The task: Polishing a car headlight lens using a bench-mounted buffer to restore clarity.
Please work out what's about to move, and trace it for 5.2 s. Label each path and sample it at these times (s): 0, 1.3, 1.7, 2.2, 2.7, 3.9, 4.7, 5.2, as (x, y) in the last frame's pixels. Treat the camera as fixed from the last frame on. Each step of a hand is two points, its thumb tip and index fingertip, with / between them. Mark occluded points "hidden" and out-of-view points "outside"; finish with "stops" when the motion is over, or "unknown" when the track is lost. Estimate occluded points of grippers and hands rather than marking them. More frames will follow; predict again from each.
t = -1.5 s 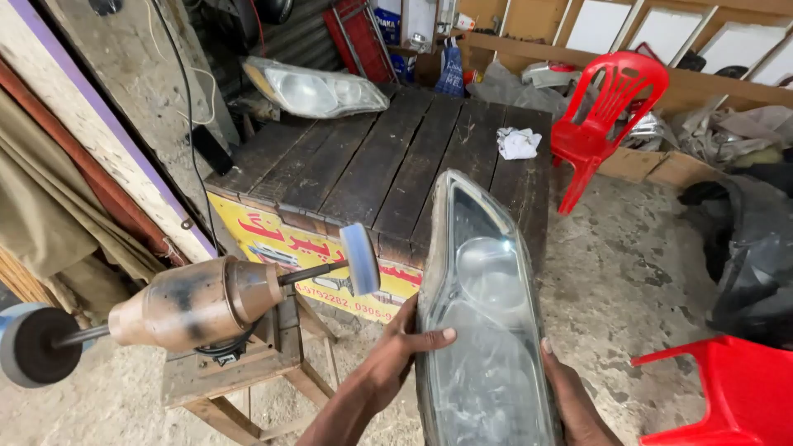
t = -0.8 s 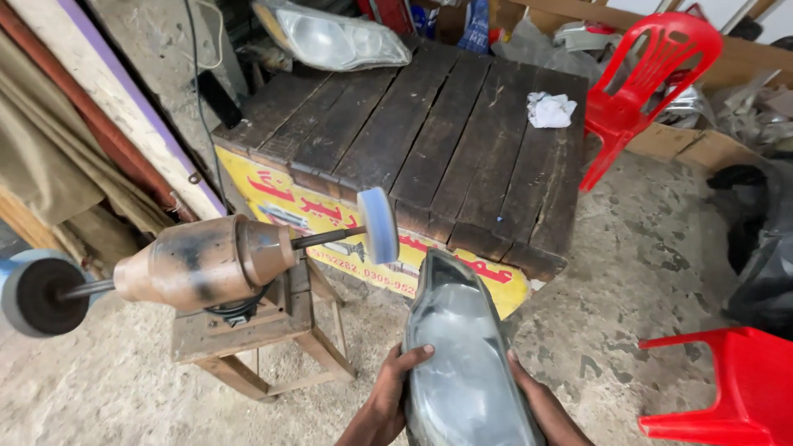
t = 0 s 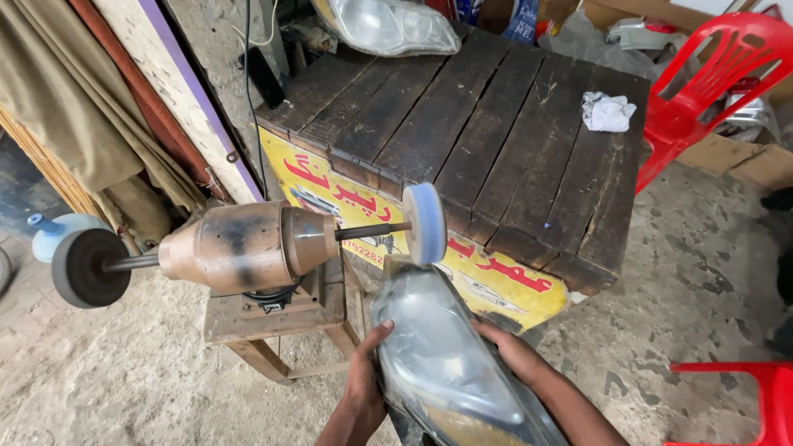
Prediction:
cloudy car headlight: (446, 369) (460, 355) (446, 355) (488, 353) (443, 355) (444, 350) (489, 351) (445, 352)
left hand: (391, 324)/(405, 326) (403, 302)/(422, 306) (386, 302)/(405, 305) (432, 293)/(444, 297) (384, 304)/(401, 307) (386, 303)/(405, 305) (429, 293)/(445, 299) (385, 303)/(404, 303)
right hand: (471, 319)/(461, 320) (484, 298)/(484, 303) (465, 293)/(455, 303) (513, 303)/(498, 309) (461, 294)/(453, 304) (462, 292)/(459, 295) (510, 295)/(499, 302) (461, 291)/(459, 293)

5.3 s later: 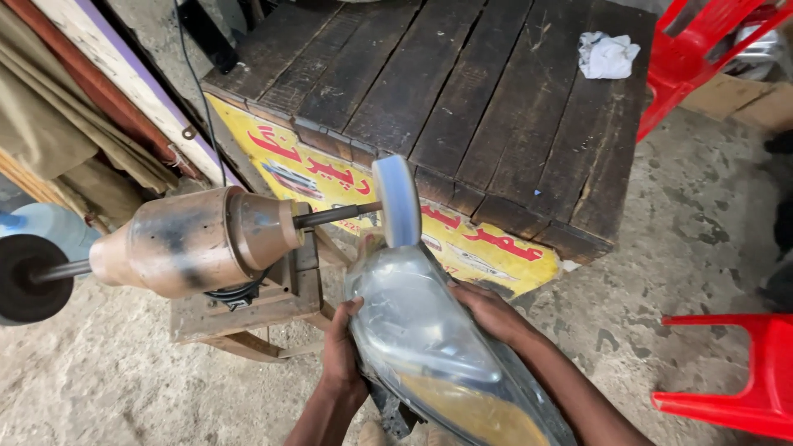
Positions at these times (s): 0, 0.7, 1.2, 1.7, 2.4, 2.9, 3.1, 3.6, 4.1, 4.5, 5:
cloudy car headlight: (431, 347) (462, 350) (431, 351) (473, 349) (429, 352) (475, 353) (449, 354) (415, 376) (444, 382) (418, 374) (464, 366)
left hand: (361, 300)/(386, 295) (391, 294)/(415, 295) (361, 300)/(384, 296) (403, 289)/(422, 292) (360, 300)/(384, 297) (406, 292)/(421, 295) (375, 299)/(398, 299) (356, 343)/(361, 320) (389, 349)/(391, 322) (365, 340)/(371, 317) (409, 324)/(410, 308)
right hand: (449, 282)/(452, 279) (483, 285)/(477, 282) (449, 284)/(449, 282) (495, 290)/(490, 291) (448, 287)/(448, 283) (499, 292)/(494, 293) (467, 290)/(464, 287) (452, 325)/(449, 308) (486, 340)/(476, 323) (458, 326)/(449, 310) (501, 329)/(484, 322)

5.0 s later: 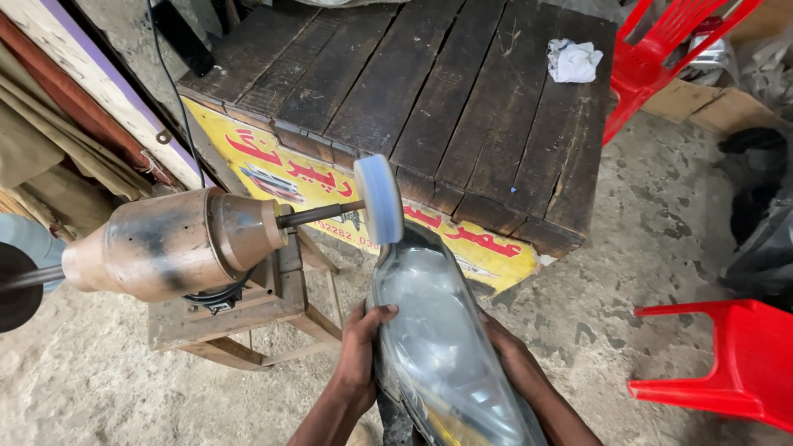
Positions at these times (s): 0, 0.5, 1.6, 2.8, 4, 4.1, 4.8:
cloudy car headlight: (446, 353) (405, 356) (401, 353) (415, 351) (427, 349) (444, 348) (411, 348)
left hand: (392, 312)/(393, 299) (339, 316)/(353, 307) (334, 310)/(355, 306) (342, 308)/(363, 303) (354, 304)/(371, 304) (371, 299)/(391, 299) (341, 305)/(361, 301)
right hand: (481, 316)/(464, 311) (431, 300)/(427, 291) (424, 287)/(424, 281) (432, 284)/(432, 279) (444, 284)/(447, 278) (462, 282)/(463, 276) (430, 279)/(431, 274)

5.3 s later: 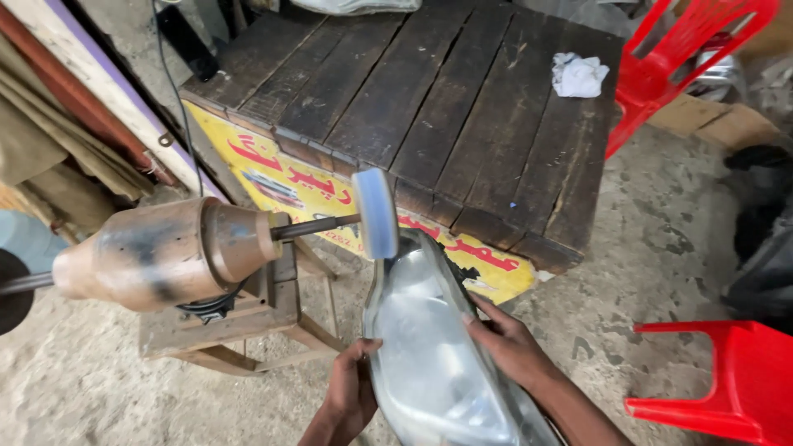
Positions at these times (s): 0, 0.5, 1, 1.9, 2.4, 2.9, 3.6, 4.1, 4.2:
cloudy car headlight: (444, 372) (459, 398) (447, 400) (444, 419) (419, 439) outside (409, 424) (406, 395) (405, 390)
left hand: (381, 339)/(400, 332) (406, 357)/(435, 380) (414, 339)/(388, 334) (433, 361)/(383, 342) (414, 387)/(362, 354) (422, 413)/(360, 363) (408, 378)/(356, 347) (403, 350)/(355, 332) (401, 344)/(352, 330)
right hand: (462, 316)/(467, 290) (474, 344)/(468, 347) (476, 359)/(467, 365) (459, 399)/(453, 362) (433, 443)/(426, 371) outside/(429, 395) (422, 425)/(410, 368) (417, 382)/(413, 338) (415, 376)/(412, 329)

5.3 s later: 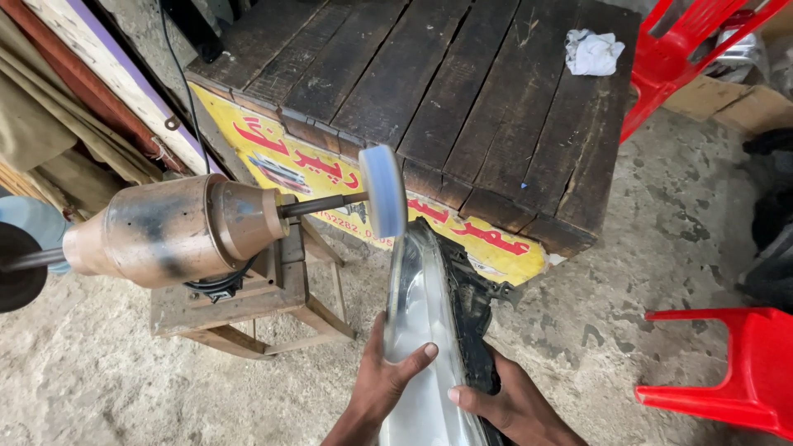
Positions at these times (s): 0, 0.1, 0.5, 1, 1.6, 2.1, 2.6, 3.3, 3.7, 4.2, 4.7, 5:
cloudy car headlight: (436, 390) (438, 388) (428, 391) (425, 386) (425, 394) (434, 407) (435, 417) (431, 366) (433, 348) (426, 351) (437, 379) (438, 402)
left hand: (433, 346)/(377, 311) (435, 344)/(378, 309) (421, 346)/(368, 320) (413, 340)/(365, 318) (420, 353)/(369, 324) (430, 362)/(373, 327) (436, 379)/(375, 334) (407, 311)/(364, 308) (400, 282)/(362, 297) (401, 293)/(359, 296) (422, 326)/(375, 308) (428, 355)/(375, 324)
right hand: (447, 384)/(443, 334) (454, 385)/(460, 333) (438, 382)/(424, 331) (431, 372)/(433, 328) (438, 391)/(437, 346) (451, 406)/(446, 358) (457, 423)/(454, 376) (427, 328)/(438, 310) (421, 292)/(444, 296) (418, 306)/(429, 298) (441, 352)/(439, 316) (448, 388)/(443, 341)

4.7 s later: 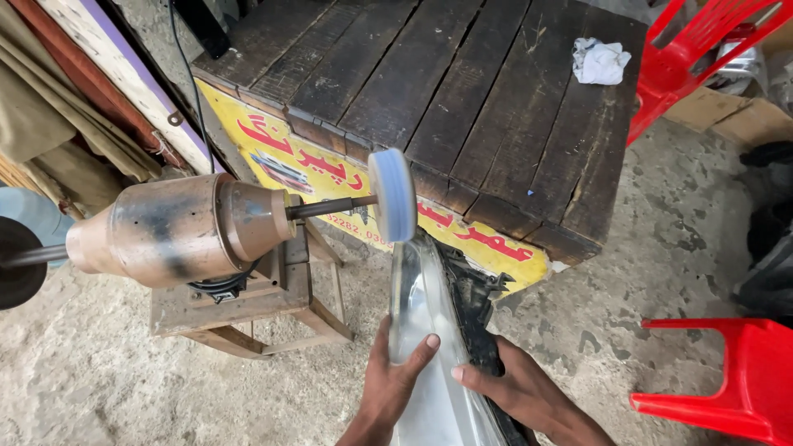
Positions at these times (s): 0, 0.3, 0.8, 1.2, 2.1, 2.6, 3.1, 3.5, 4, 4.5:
cloudy car headlight: (449, 389) (449, 412) (448, 428) (439, 414) (442, 383) (455, 361) (463, 364) (463, 373) (469, 355) (475, 341)
left hand: (434, 335)/(384, 314) (440, 364)/(383, 330) (449, 403)/(388, 345) (436, 375)/(379, 336) (425, 330)/(376, 314) (424, 289)/(385, 290) (416, 285)/(384, 295) (409, 291)/(379, 305) (400, 268)/(375, 285) (398, 261)/(379, 275)
right hand: (456, 363)/(450, 325) (463, 400)/(454, 350) (478, 438)/(465, 392) (461, 410)/(450, 359) (447, 356)/(440, 325) (475, 296)/(471, 306) (496, 315)/(484, 301) (490, 311)/(482, 293) (475, 275)/(466, 264) (468, 259)/(460, 253)

